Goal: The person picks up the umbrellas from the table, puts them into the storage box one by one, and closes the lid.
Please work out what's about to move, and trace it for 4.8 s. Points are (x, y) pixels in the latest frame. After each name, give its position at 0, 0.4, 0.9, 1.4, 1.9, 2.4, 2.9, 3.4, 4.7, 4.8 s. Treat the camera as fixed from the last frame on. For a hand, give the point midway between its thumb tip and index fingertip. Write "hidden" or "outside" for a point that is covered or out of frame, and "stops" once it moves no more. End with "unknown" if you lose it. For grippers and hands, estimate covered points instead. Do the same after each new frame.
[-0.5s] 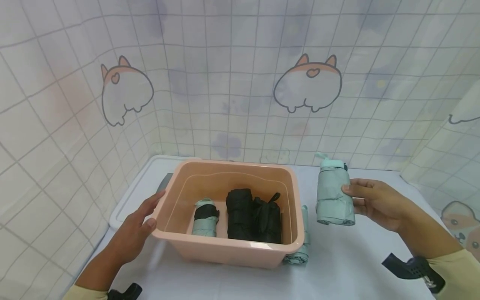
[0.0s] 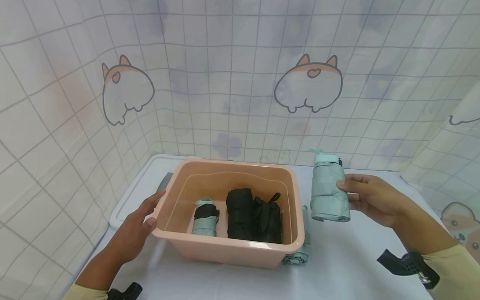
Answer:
mint folded umbrella with light cap handle: (330, 189) (322, 187) (315, 186) (303, 186) (295, 186) (286, 186) (278, 187) (270, 187) (252, 190) (251, 190)
right hand: (332, 181) (324, 179) (316, 177) (304, 176) (297, 177) (289, 178) (281, 178) (274, 178) (256, 178) (255, 178)

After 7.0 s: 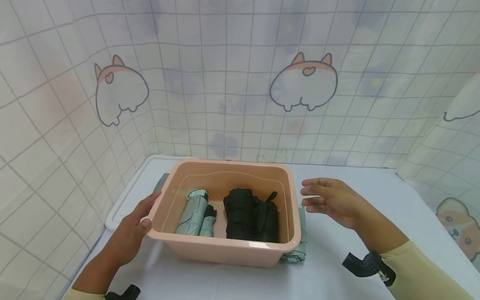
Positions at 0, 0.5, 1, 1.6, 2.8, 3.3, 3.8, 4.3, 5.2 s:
mint rolled umbrella with loose strap: (301, 242) (301, 242) (301, 242) (301, 242) (300, 242) (300, 241) (305, 226) (310, 216) (319, 202)
right hand: (299, 184) (307, 196) (309, 212) (303, 225) (292, 228) (293, 227) (302, 220) (310, 210) (321, 197)

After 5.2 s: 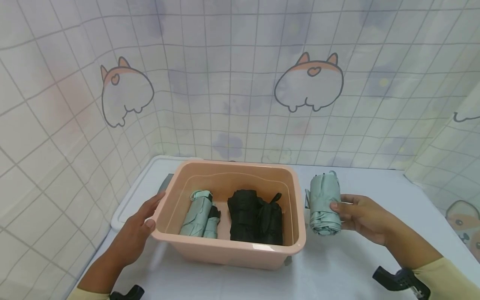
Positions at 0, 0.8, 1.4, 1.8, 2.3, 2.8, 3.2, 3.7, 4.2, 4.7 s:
mint rolled umbrella with loose strap: (325, 204) (329, 193) (326, 187) (321, 182) (313, 178) (298, 177) (288, 178) (275, 179) (264, 181) (253, 184)
right hand: (326, 199) (331, 188) (328, 181) (323, 177) (315, 174) (300, 173) (290, 173) (278, 175) (266, 177) (255, 179)

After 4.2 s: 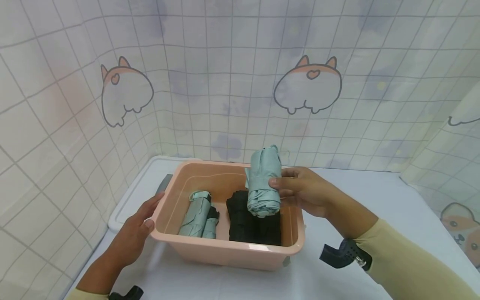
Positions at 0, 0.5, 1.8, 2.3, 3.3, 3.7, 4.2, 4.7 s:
mint rolled umbrella with loose strap: (264, 182) (253, 185) (223, 221) stops
left hand: (162, 201) (163, 201) (163, 201) (163, 201) (163, 201) (164, 201) (159, 197) (153, 194)
right hand: (266, 178) (255, 179) (256, 184) (275, 185) (293, 243) (294, 248) stops

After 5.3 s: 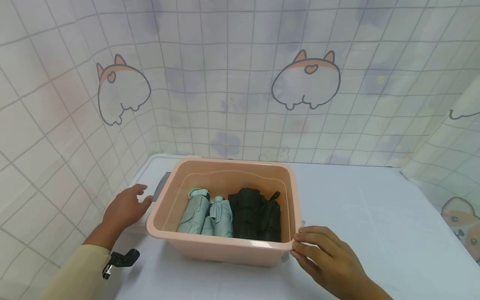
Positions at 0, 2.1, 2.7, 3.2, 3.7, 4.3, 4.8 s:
left hand: (152, 191) (161, 188) (165, 190) (165, 192) (163, 195) (162, 194) (158, 193)

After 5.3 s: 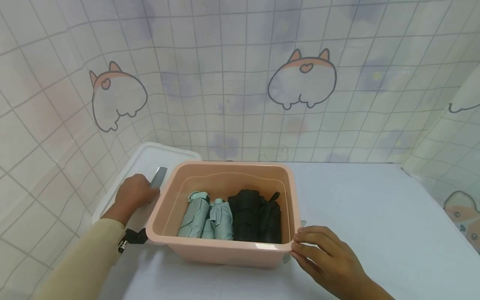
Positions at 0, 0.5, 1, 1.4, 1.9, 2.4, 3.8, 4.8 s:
white box lid with gray handle: (149, 187) (147, 183) (144, 179) (141, 176) (138, 173) (134, 169) (122, 158) (126, 153)
left hand: (155, 192) (153, 188) (150, 184) (148, 181) (145, 177) (141, 173) (132, 163) (133, 153)

